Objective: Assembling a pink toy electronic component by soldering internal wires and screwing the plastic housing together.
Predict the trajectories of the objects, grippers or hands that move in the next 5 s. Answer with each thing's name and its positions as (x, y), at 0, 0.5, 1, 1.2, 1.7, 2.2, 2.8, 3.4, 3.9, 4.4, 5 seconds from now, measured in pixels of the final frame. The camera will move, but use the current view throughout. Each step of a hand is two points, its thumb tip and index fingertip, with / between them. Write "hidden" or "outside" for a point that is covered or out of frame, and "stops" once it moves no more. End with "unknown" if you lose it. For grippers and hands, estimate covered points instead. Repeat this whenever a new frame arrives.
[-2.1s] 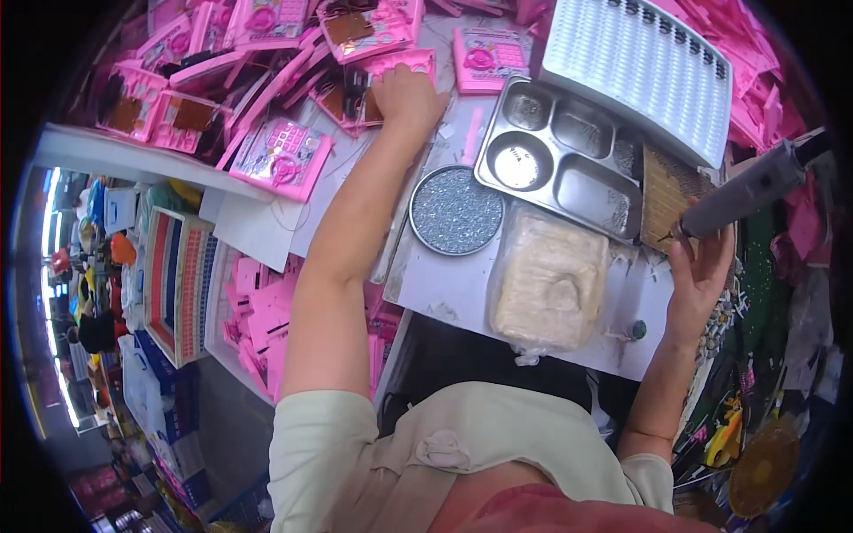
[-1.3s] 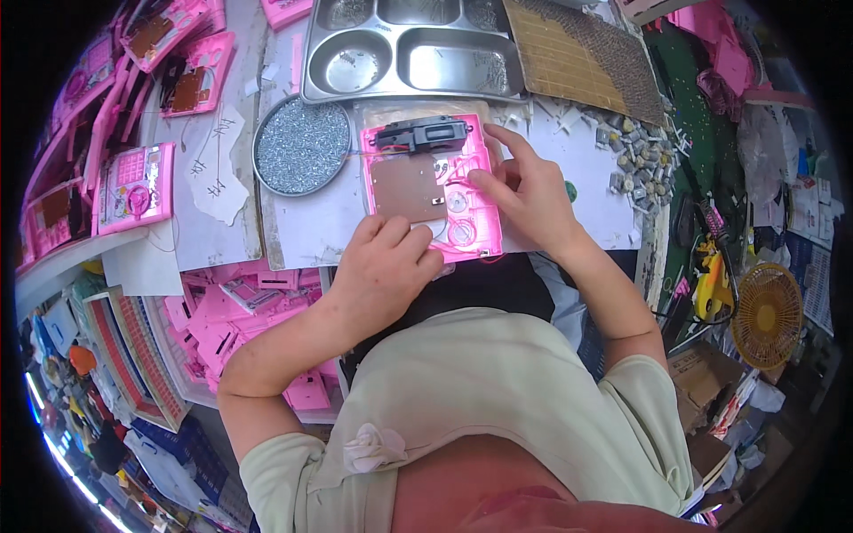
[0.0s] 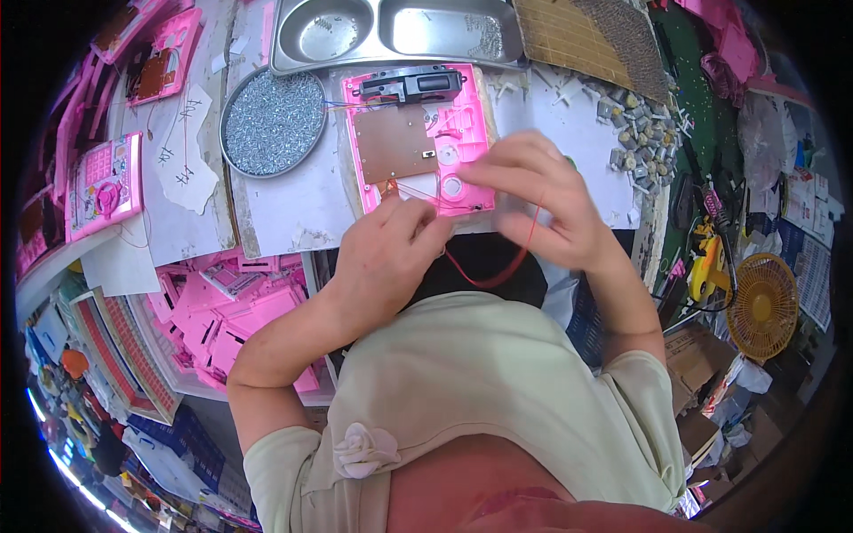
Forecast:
open pink toy housing with circuit board: (418, 141) (423, 144) (421, 143) (420, 144) (417, 148) (418, 161) (417, 151) (417, 148) (410, 150) (430, 132) (430, 132)
small round black speaker: hidden hidden hidden hidden hidden hidden (508, 83) (448, 190) stops
white plastic latch: hidden hidden hidden hidden hidden hidden hidden hidden hidden (578, 108) (501, 213)
left hand: (428, 244)/(443, 224) (368, 259)/(365, 257) (398, 275)/(392, 273) (402, 283)/(404, 267) (383, 241)/(379, 230) (386, 250)/(380, 238) (381, 241)/(378, 228) (380, 239)/(378, 224) (372, 245)/(375, 227) (465, 51)/(450, 38) (447, 215)/(467, 205)
right hand: (490, 228)/(475, 178) (413, 219)/(403, 200) (396, 240)/(385, 220) (395, 238)/(386, 219) (606, 94)/(601, 77) unknown

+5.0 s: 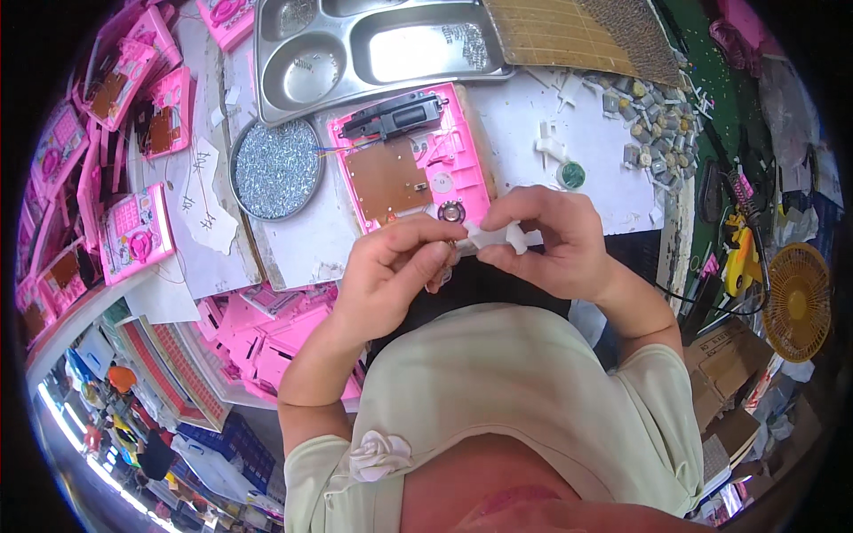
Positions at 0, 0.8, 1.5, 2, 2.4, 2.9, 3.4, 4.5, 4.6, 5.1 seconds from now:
white plastic latch: (498, 239) (497, 264) (504, 184) (449, 178) (464, 185) (461, 181) stops
small silver motor: hidden hidden hidden hidden hidden hidden (633, 158) (650, 138) (629, 135) (618, 149)
left hand: (442, 247)/(462, 234) (461, 254)/(479, 246) (426, 158)/(418, 149) (417, 181)/(417, 171) (446, 193)/(451, 179) (435, 186)/(432, 175) (433, 201)/(438, 197) (531, 8)/(517, 4) outside outside
right hand: (487, 258)/(485, 220) (504, 280)/(491, 258) (520, 200)/(513, 175) (483, 190)/(465, 170) (474, 192)/(462, 171) (465, 200)/(451, 178) (635, 166)/(640, 145) (651, 151)/(656, 152) (640, 155)/(647, 156) (622, 177)/(625, 170)

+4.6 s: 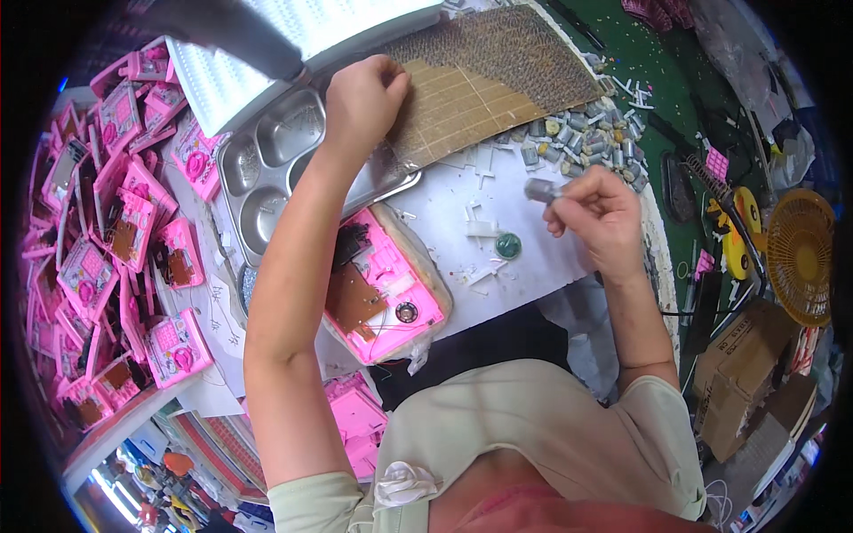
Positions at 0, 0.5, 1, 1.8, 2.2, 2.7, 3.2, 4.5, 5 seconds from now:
small silver motor: (540, 191) (539, 206) (535, 226) (516, 238) (426, 307) (430, 322) (415, 334) (391, 252) hidden
left hand: (411, 76)/(402, 77) (430, 62)/(410, 58) (429, 58)/(408, 54) (424, 317)/(425, 308) (424, 330)/(407, 308) (420, 333)/(409, 328) (410, 337)/(397, 332) (333, 291)/(315, 279) (348, 296)/(342, 296)
right hand: (556, 206)/(565, 203) (549, 232)/(552, 223) (541, 244)/(542, 225) (519, 259)/(503, 226) (434, 329)/(414, 286) (439, 329)/(418, 281) (433, 341)/(411, 337) (407, 251)/(396, 238) (365, 276)/(353, 269)

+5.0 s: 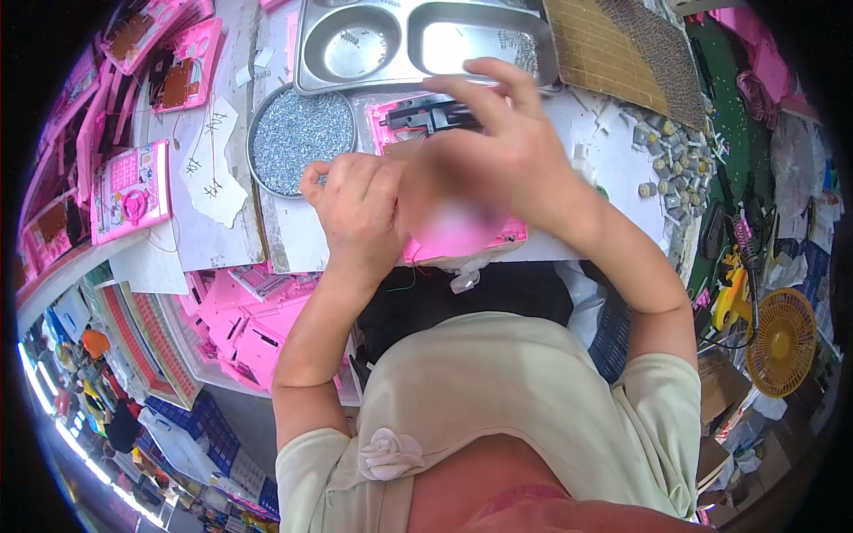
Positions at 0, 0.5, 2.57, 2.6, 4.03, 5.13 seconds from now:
open pink toy housing with circuit board: (443, 173) (448, 179) (475, 174) stops
black soldering iron: hidden hidden (611, 225) (603, 221) (591, 225) (576, 232)
left hand: (408, 175)/(410, 171) (394, 167)/(391, 149) (478, 151)/(475, 146) (479, 152)/(476, 147) (482, 152)/(476, 146) (484, 165)/(480, 158)
right hand: (455, 158)/(450, 144) (466, 159)/(457, 146) (597, 226)/(617, 203) (587, 224)/(607, 199) (563, 220)/(593, 203) (548, 231)/(574, 211)

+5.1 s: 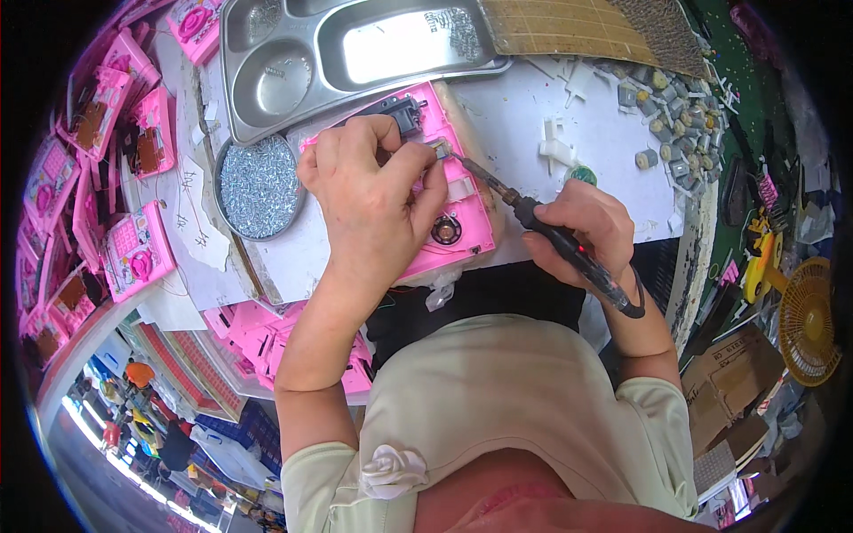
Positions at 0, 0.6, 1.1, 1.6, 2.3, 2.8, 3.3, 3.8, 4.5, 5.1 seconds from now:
open pink toy housing with circuit board: (426, 184) (426, 184) (426, 184) (402, 185) (403, 187) (400, 194) stops
black soldering iron: (550, 232) (545, 232) (562, 236) (574, 217) (569, 207) (487, 156) (413, 146) (432, 139) (478, 167) (503, 221)
left hand: (434, 171)/(426, 166) (432, 171)/(426, 164) (434, 171)/(427, 160) (337, 184)/(320, 175) (324, 197)/(311, 195) (389, 162)/(389, 139) (378, 169)/(379, 158) (378, 168)/(383, 160) (376, 160)/(368, 161) (375, 162)/(365, 164)
right hand: (522, 232)/(541, 208) (517, 230)/(532, 211) (535, 230)/(554, 215) (549, 214)/(573, 190) (539, 207)/(569, 181) (445, 185)/(444, 106) (393, 160)/(363, 107) (403, 155)/(384, 99) (446, 183)/(442, 135) (478, 210)/(468, 192)

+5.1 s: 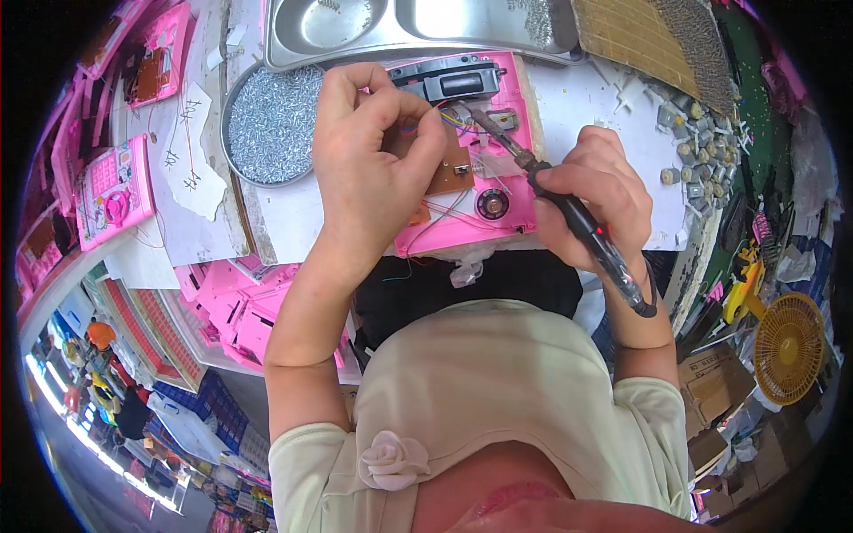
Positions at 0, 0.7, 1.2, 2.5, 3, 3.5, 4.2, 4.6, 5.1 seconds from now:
black soldering iron: (565, 205) (557, 202) (566, 202) (561, 190) (594, 196) (630, 195) (651, 238) (616, 231) (614, 229)
left hand: (429, 119)/(421, 118) (429, 114)/(421, 109) (432, 122)/(422, 119) (439, 117)/(424, 115) (433, 115)/(419, 115) (444, 164)/(442, 138) (475, 176)/(476, 164) (464, 191)/(474, 177) (471, 191)/(474, 178)
right hand: (533, 189)/(544, 169) (524, 190)/(528, 175) (534, 194)/(543, 169) (530, 178)/(532, 159) (559, 184)/(575, 161) (602, 182)/(620, 159) (624, 229)/(630, 200) (583, 226)/(579, 207) (577, 224)/(568, 207)

